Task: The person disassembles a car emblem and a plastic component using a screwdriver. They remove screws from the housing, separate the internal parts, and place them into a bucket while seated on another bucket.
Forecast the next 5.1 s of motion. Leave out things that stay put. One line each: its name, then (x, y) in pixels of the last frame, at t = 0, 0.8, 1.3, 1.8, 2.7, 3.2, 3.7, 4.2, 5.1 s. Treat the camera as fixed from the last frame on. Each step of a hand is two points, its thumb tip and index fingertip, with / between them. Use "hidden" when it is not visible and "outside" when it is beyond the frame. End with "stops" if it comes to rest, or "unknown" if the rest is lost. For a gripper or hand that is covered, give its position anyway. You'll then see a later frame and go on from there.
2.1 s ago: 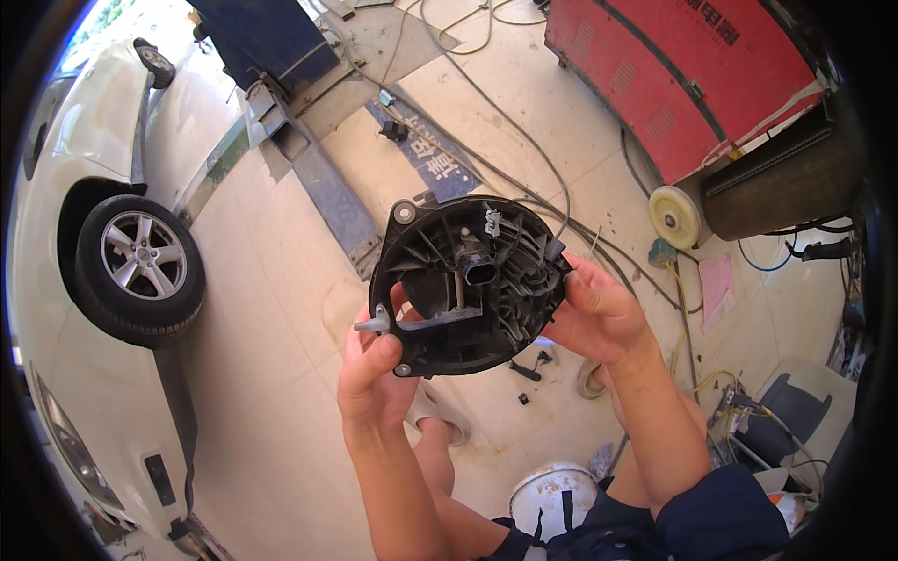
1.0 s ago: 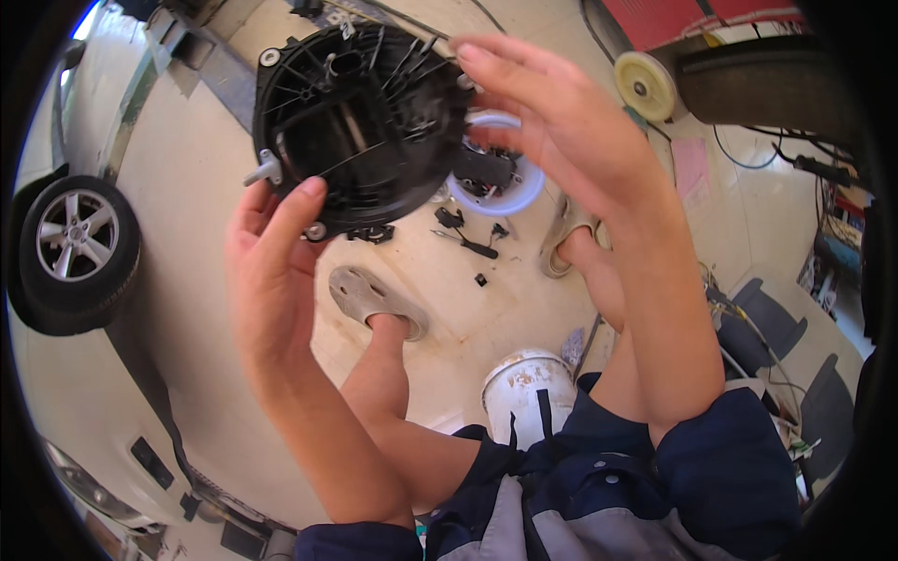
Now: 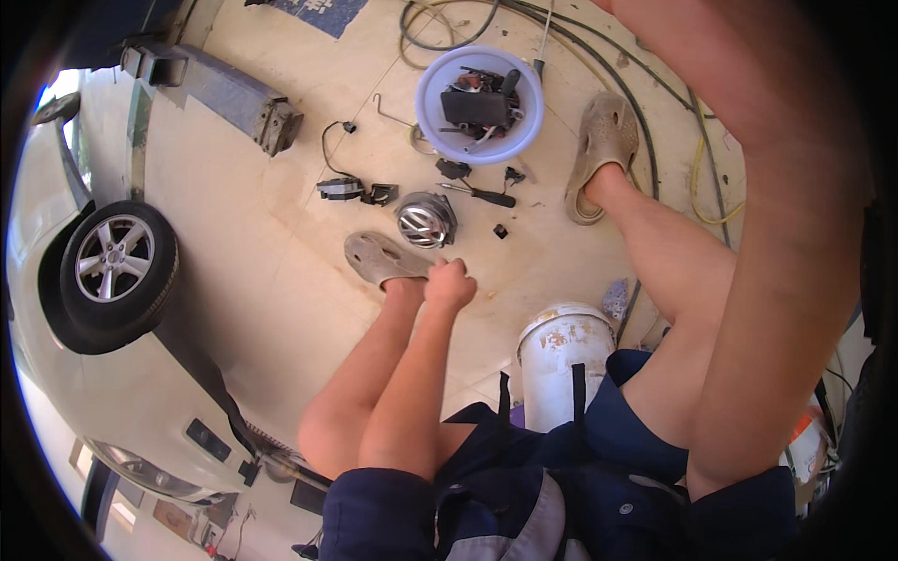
black and grey actuator with cable: (340, 188) (340, 188) (348, 191) (292, 211) (122, 273) (114, 282) (136, 265) (151, 246) (159, 181)
flat black case: (474, 108) (474, 108) (474, 108) (474, 108) (474, 108) (474, 108) (469, 112) (464, 117) (469, 129)
left hand: (467, 278)/(460, 269) (346, 212)/(317, 193) (347, 204)/(346, 185) (306, 220)/(295, 212) (217, 251)/(227, 196) (127, 255)/(163, 186) (130, 262)/(160, 205) (144, 253)/(178, 203) (141, 196)/(166, 149)
right hand: (616, 76)/(579, 43) (460, 164)/(449, 130) (461, 167)/(456, 132) (342, 183)/(358, 145) (212, 154)/(221, 147) (486, 108)/(491, 105) (505, 141)/(492, 135) (499, 130)/(509, 115) (525, 145)/(527, 131)

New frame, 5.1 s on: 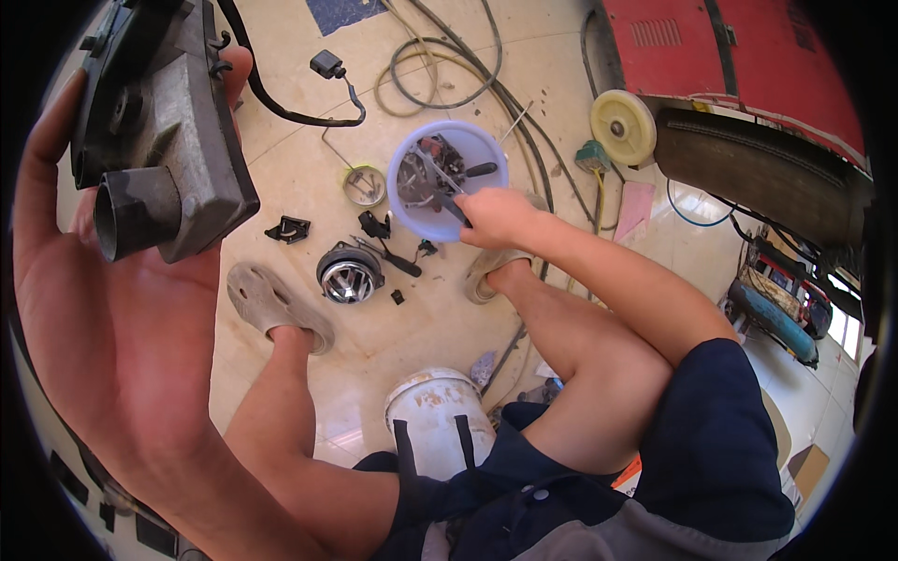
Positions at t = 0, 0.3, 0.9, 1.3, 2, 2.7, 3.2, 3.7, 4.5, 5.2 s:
black and grey actuator with cable: (161, 126) (156, 115) (140, 143) (135, 174) (148, 201) (134, 251) (187, 203) (193, 283) (121, 307) (156, 348)
black-handled screwdriver: (397, 261) (397, 261) (397, 261) (397, 261) (397, 261) (397, 261) (397, 261) (397, 261) (416, 273) (434, 295)
ratchet wrench: (443, 182) (436, 167) (440, 203) stops
right hand: (470, 230)/(472, 216) (465, 215)/(457, 203) (457, 183)/(457, 178) (461, 181)/(459, 176) (461, 174)/(457, 169) (454, 166)/(460, 167) (469, 157)/(467, 157) (422, 292)/(418, 299) (399, 263)/(411, 271) (409, 262)/(415, 283)

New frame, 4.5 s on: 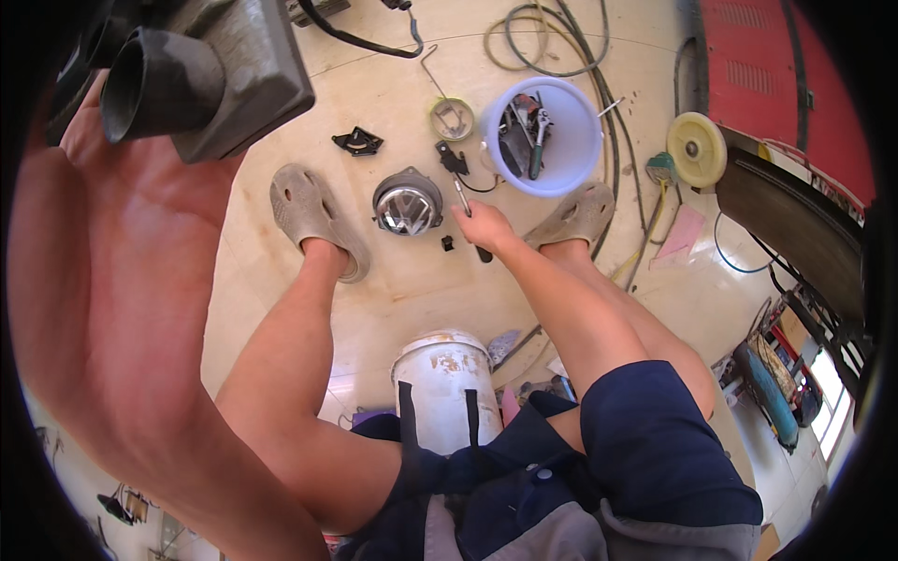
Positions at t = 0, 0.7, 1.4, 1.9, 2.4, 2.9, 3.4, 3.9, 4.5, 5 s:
black and grey actuator with cable: (196, 70) (246, 92) (243, 42) outside outside outside outside outside outside hidden
black-handled screwdriver: (473, 224) (485, 253) (485, 266) (655, 216) (794, 149) (818, 211) (729, 192) (617, 184) (641, 227) hidden
small metal socket bit: hidden hidden hidden (610, 165) (673, 127) (751, 81) (533, 128) (434, 62) (513, 152) hidden
left hand: (243, 72)/(315, 71) (172, 74)/(303, 48) unknown
right hand: (460, 210)/(467, 223) (468, 213)/(468, 235) (468, 231)/(475, 249) (633, 165)/(602, 135) (728, 30)/(673, 36) (770, 82)/(731, 64) (544, 196)/(568, 155) (611, 214)/(512, 229) (591, 229)/(541, 213) (818, 228)/(811, 97)

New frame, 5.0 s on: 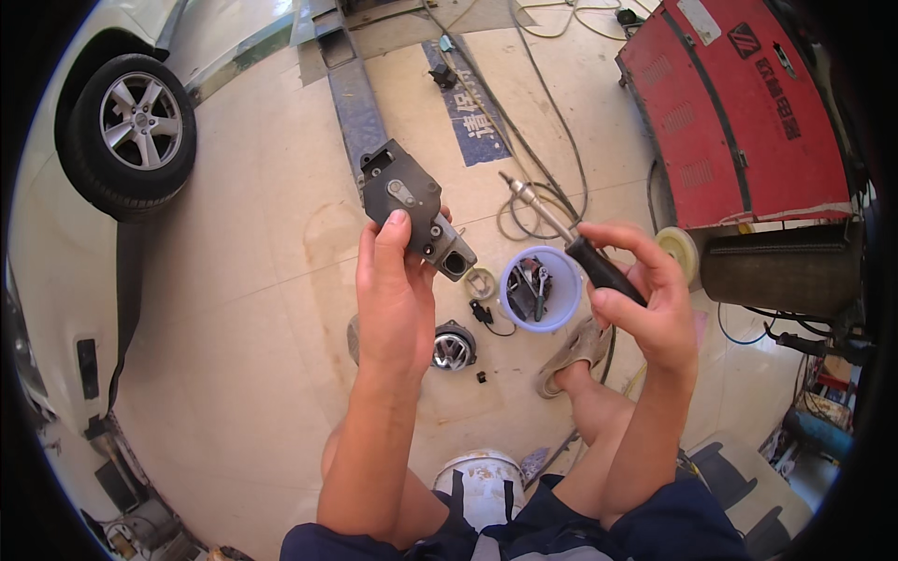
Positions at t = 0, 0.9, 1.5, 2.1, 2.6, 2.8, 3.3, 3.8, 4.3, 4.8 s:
black and grey actuator with cable: (413, 208) (473, 246) (525, 274) (538, 289) (540, 288) (542, 290) (542, 291) (539, 293) (538, 290) (523, 282)
black-handled screwdriver: (586, 257) (620, 271) (661, 292) (665, 294) (682, 309) (686, 311) (698, 309) (680, 292) (668, 299) (643, 276)
small metal socket bit: (515, 185) (526, 273) (612, 307) (614, 308) (609, 310) (610, 310) (617, 310) (607, 310) (582, 311) (567, 301)
left hand: (387, 214)/(417, 200) (464, 235)/(474, 241) (524, 259)/(530, 270) (531, 266)/(542, 278) (542, 274)/(543, 282) (540, 271)/(543, 281) (540, 277)/(537, 287) (531, 278)/(536, 290) (527, 283)/(530, 291) (524, 278)/(516, 278)
right hand: (596, 293)/(595, 234) (666, 277)/(662, 217) (723, 314)/(677, 268) (738, 295)/(687, 282) (752, 279)/(698, 293) (754, 275)/(701, 296) (757, 251)/(705, 295) (755, 224)/(697, 263) (782, 267)/(699, 273) (739, 225)/(682, 255)

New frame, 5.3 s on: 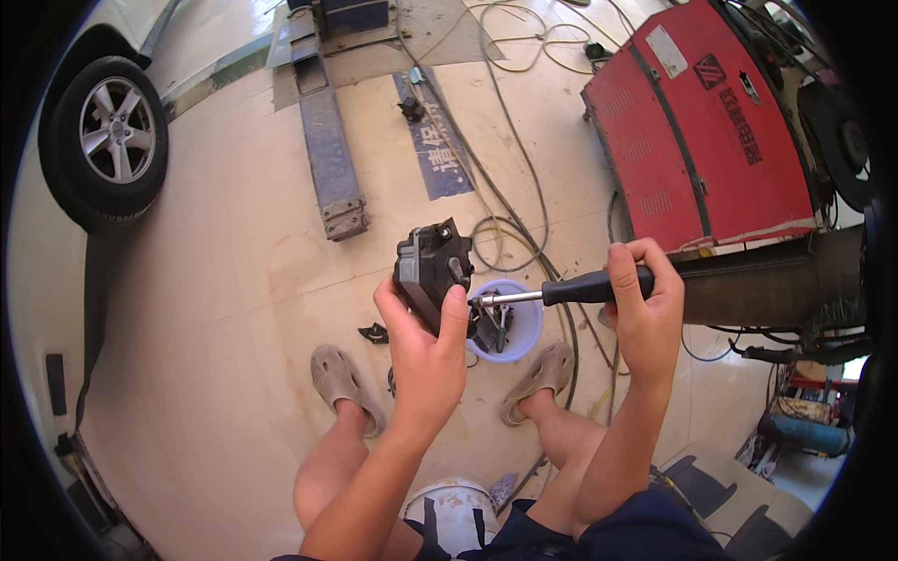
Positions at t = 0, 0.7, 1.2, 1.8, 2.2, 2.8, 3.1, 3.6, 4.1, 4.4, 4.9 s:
black and grey actuator with cable: (434, 272) (397, 253) (398, 252) (407, 269) (412, 274) (400, 284) (402, 306) (409, 343) (402, 352) (388, 352) (364, 321)
black-handled screwdriver: (575, 290) (547, 289) (550, 294) (564, 296) (565, 305) (488, 352) (460, 370) (473, 437) (449, 452) (422, 453) (437, 401)
small metal socket bit: (485, 299) (452, 280) (448, 285) (507, 310) (518, 317) (440, 329) (429, 352) hidden hidden hidden hidden
left hand: (460, 290)/(420, 271) (427, 265)/(382, 249) (419, 262)/(380, 250) (414, 263)/(390, 260) (417, 268)/(395, 267) (410, 282)/(386, 274) (417, 311)/(390, 294) (427, 350)/(399, 333) (415, 355)/(396, 342) (394, 352)/(380, 337) (361, 322)/(359, 311)
right hand: (612, 248)/(613, 269) (594, 280)/(587, 280) (592, 289)/(594, 273) (585, 271)/(574, 262) (579, 280)/(580, 267) (502, 369)/(489, 361) (469, 381)/(468, 382) (422, 382)/(412, 395) (411, 377)/(410, 392) (403, 384)/(396, 400) (438, 345)/(434, 355)

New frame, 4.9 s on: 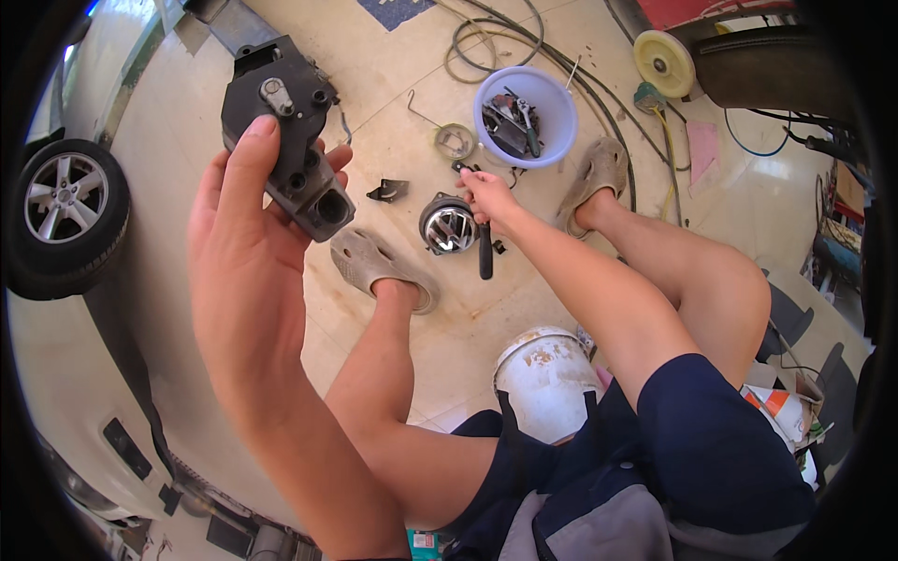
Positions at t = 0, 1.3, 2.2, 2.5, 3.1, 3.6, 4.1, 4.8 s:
black and grey actuator with cable: (285, 129) (200, 265) (305, 297) (312, 299) (320, 299) (326, 294) (323, 276) (277, 160)
black-handled screwdriver: (484, 241) hidden (443, 163) (441, 164) (444, 171) (471, 175) (505, 181) outside
bent metal rod: (421, 114) (421, 114) (421, 114) (421, 114) (421, 114) (415, 125) (393, 132) (393, 132)
left hand: (260, 120)/(285, 127) (176, 272)/(202, 256) (288, 304)/(307, 292) (296, 305)/(312, 295) (304, 304)/(319, 294) (309, 298)/(329, 288) (309, 281)/(323, 273) (240, 151)/(297, 138)
right hand: (461, 174)/(460, 188) (409, 191)/(412, 190) (410, 201)/(401, 203) (407, 203)/(396, 207) (399, 203)/(394, 199) (436, 156)/(449, 152) (439, 151)/(448, 155) outside

